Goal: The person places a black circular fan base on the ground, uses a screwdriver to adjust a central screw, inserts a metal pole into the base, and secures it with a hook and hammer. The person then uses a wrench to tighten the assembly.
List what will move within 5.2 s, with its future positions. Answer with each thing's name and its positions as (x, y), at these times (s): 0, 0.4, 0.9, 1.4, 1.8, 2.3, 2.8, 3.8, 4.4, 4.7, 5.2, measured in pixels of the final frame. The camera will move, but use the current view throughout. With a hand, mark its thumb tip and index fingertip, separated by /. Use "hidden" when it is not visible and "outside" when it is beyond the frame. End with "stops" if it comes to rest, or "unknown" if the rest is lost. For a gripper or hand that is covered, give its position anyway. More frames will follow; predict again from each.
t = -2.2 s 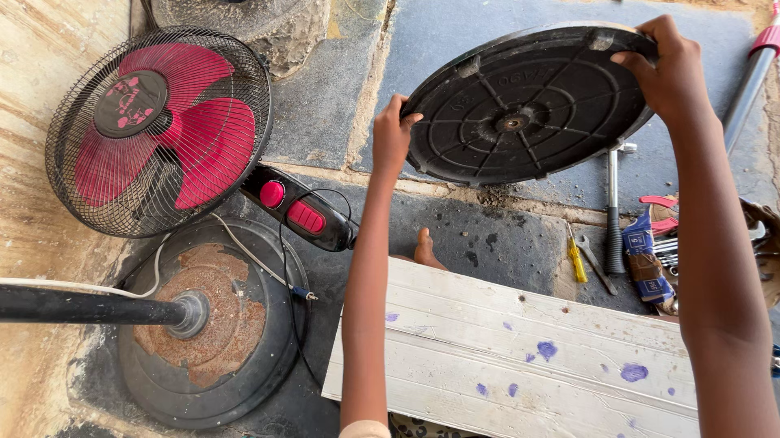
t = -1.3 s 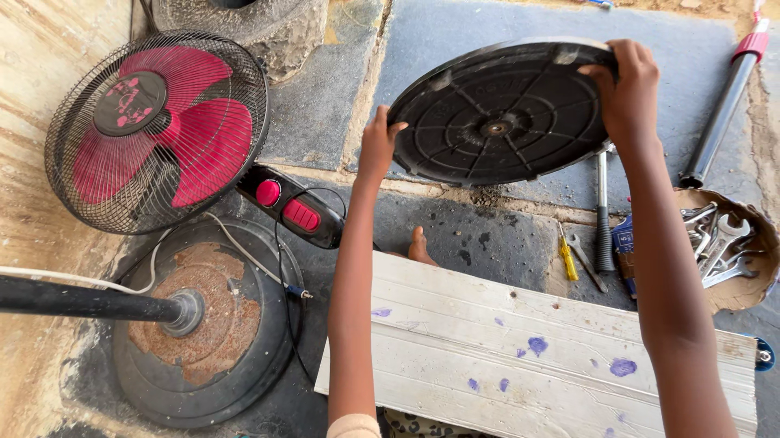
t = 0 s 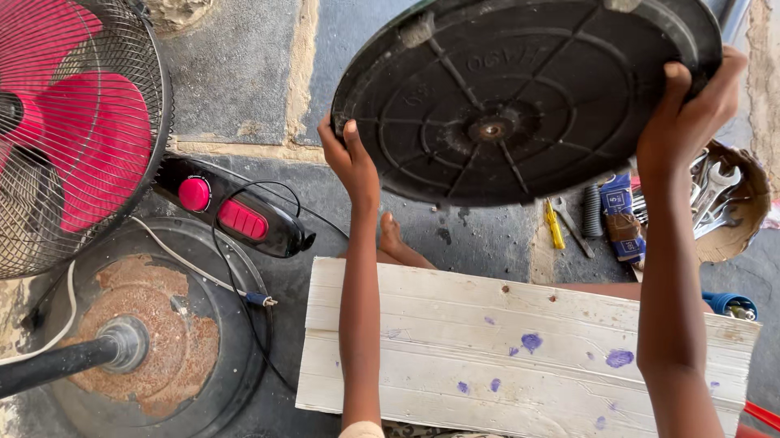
black circular fan base: (518, 97) (502, 124) (498, 136) (501, 131) (528, 123) (521, 132) (521, 128) (499, 125) (451, 115) stops
white cardboard sheet with purple stains: (522, 353) (522, 353) (522, 353) (522, 353) (522, 353) (522, 353) (522, 353) (522, 353) (522, 353) (522, 353) (550, 363)
left hand: (347, 121)/(344, 111) (362, 124)/(355, 115) (370, 127)/(359, 120) (372, 127)/(355, 114) (376, 141)/(351, 120) (385, 142)/(368, 125) (375, 146)/(369, 136) (375, 165)/(358, 150) (321, 112)/(282, 85) (315, 133)/(290, 115) (399, 275)/(381, 245)
right hand: (673, 70)/(698, 61) (640, 92)/(655, 93) (628, 93)/(648, 76) (640, 84)/(655, 74) (682, 95)/(711, 75) (662, 107)/(681, 100) (662, 105)/(685, 95) (625, 72)/(646, 63) (567, 28)/(572, 25) (492, 207)/(502, 196) (483, 282)/(504, 285)

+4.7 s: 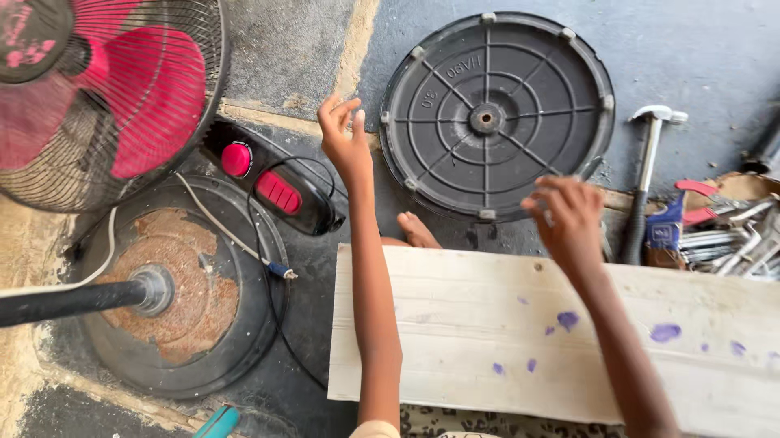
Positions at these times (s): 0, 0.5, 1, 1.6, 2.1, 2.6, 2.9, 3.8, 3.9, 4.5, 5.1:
black circular fan base: (495, 117) (495, 117) (479, 125) (481, 126) (474, 135) (483, 140) (486, 143) (489, 143) (488, 144) (499, 141) (489, 142)
yellow screwdriver: (588, 248) (588, 248) (588, 248) (588, 248) (588, 248) (588, 248) (588, 248) (588, 248) (588, 248) (593, 239) (540, 262)
white cardboard sheet with purple stains: (561, 338) (561, 362) (537, 359) (548, 361) stops
left hand: (359, 114)/(338, 94) (424, 261)/(410, 229) (397, 182)/(393, 185) (412, 189)/(412, 188) (408, 194)/(403, 203) (362, 190)/(389, 198) (361, 190)/(396, 194) (423, 196)/(424, 200) (421, 199)/(421, 203) (458, 206)/(458, 228) (471, 234)/(467, 249)
right hand: (524, 206)/(536, 196) (505, 281)/(525, 287) (502, 267)/(509, 275) (502, 266)/(512, 277) (504, 271)/(515, 283) (504, 272)/(515, 287) (503, 272)/(514, 288) (502, 275)/(511, 289) (520, 262)/(523, 263) (580, 249)/(599, 257) (533, 280)/(537, 262)

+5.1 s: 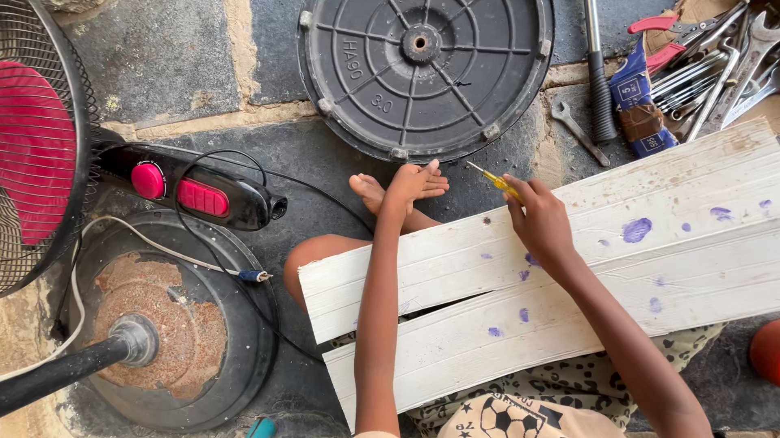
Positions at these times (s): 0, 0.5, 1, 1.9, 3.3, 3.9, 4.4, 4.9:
black circular fan base: (424, 49) (426, 57) (427, 52) (429, 60) (426, 62) (430, 64) stops
yellow screwdriver: (497, 183) (481, 175) (478, 148) (474, 173) (476, 152) (465, 156) stops
left hand: (436, 163)/(440, 179) (432, 158)/(440, 172) (430, 150)/(441, 165) (422, 154)/(431, 163) (414, 149)/(422, 162) (416, 151)/(420, 166) (418, 151)/(424, 159) (418, 151)/(423, 160)
right hand: (505, 197)/(505, 176) (498, 194)/(491, 173) (500, 145)/(481, 142) (489, 185)/(483, 168) (489, 159)/(476, 148) (478, 158)/(486, 151) (460, 168)/(476, 134) (466, 168)/(471, 127)

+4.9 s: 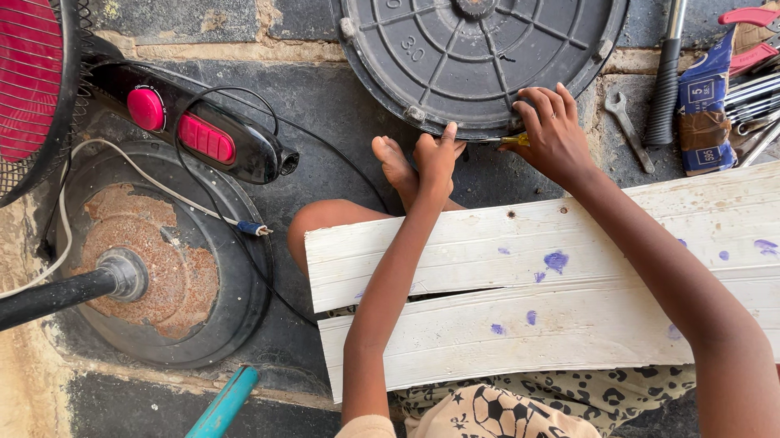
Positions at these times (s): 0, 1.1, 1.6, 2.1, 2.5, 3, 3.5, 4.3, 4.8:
black circular fan base: (480, 24) outside outside (497, 1) outside outside outside outside outside
yellow screwdriver: (512, 140) (523, 118) (509, 121) (478, 103) (527, 123) (589, 113) (592, 101) (611, 74) (630, 75)
left hand: (452, 122)/(455, 133) (455, 112)/(455, 134) (458, 107)/(458, 129) (452, 117)/(459, 135) (452, 114)/(457, 131) (448, 105)/(452, 119) (438, 96)/(432, 114) (435, 95)/(407, 119) (446, 99)/(410, 119)
right hand: (503, 150)/(519, 103) (551, 105)/(528, 89) (548, 121)/(549, 124) (506, 77)/(508, 79) (550, 137)/(538, 115) (582, 118)/(589, 119) (566, 111)/(596, 111) (555, 99)/(599, 92) (565, 97)/(636, 80)

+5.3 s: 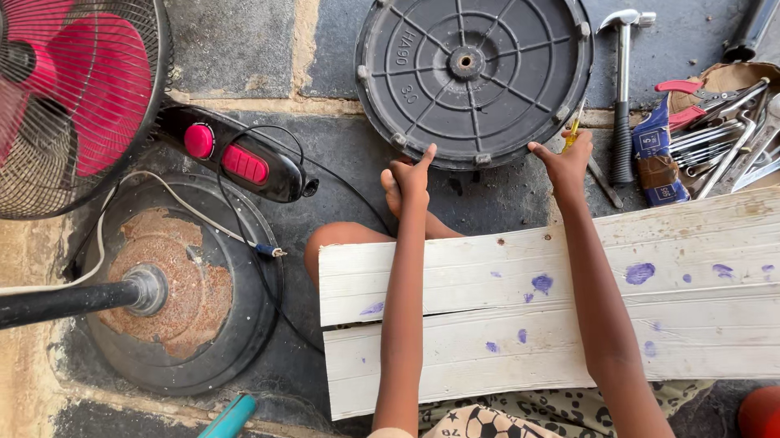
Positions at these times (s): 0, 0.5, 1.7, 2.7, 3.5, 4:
black circular fan base: (472, 62) (472, 57) (471, 54) (472, 56) (476, 45) (477, 42)
yellow screwdriver: (572, 133) (568, 129) (564, 134) (561, 134) (573, 124) (580, 119)
left hand: (434, 147)/(410, 162) (430, 141)/(416, 156) (435, 141)/(413, 153) (440, 145)/(417, 159) (453, 141)/(415, 152) (459, 141)/(413, 149)
right hand: (529, 144)/(569, 133) (525, 143)/(563, 133) (525, 142)/(557, 136) (528, 143)/(554, 139) (535, 129)/(569, 120) (523, 132)/(574, 115)

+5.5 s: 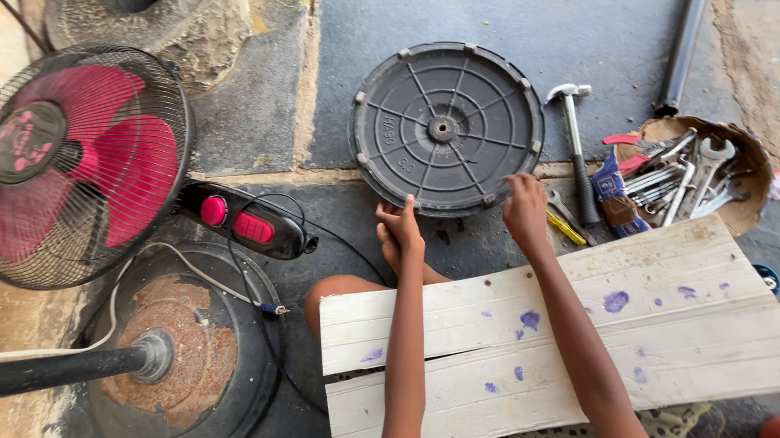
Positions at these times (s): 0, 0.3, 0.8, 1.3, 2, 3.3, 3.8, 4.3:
black circular fan base: (446, 128) (449, 128) (449, 126) (491, 186) (496, 89) (453, 105) (437, 162) (457, 142)
left hand: (410, 197)/(386, 203) (455, 219)/(451, 185) (450, 209)/(454, 193) (485, 250)/(485, 234) (457, 40)/(439, 30) (382, 79)/(341, 75) (318, 182)/(296, 183) (324, 167)/(310, 169)
right hand: (507, 200)/(506, 181) (478, 221)/(479, 195) (487, 200)/(476, 183) (523, 254)/(521, 227) (487, 34)/outside (537, 131)/(536, 125) (522, 170)/(540, 143) (573, 158)/(586, 132)

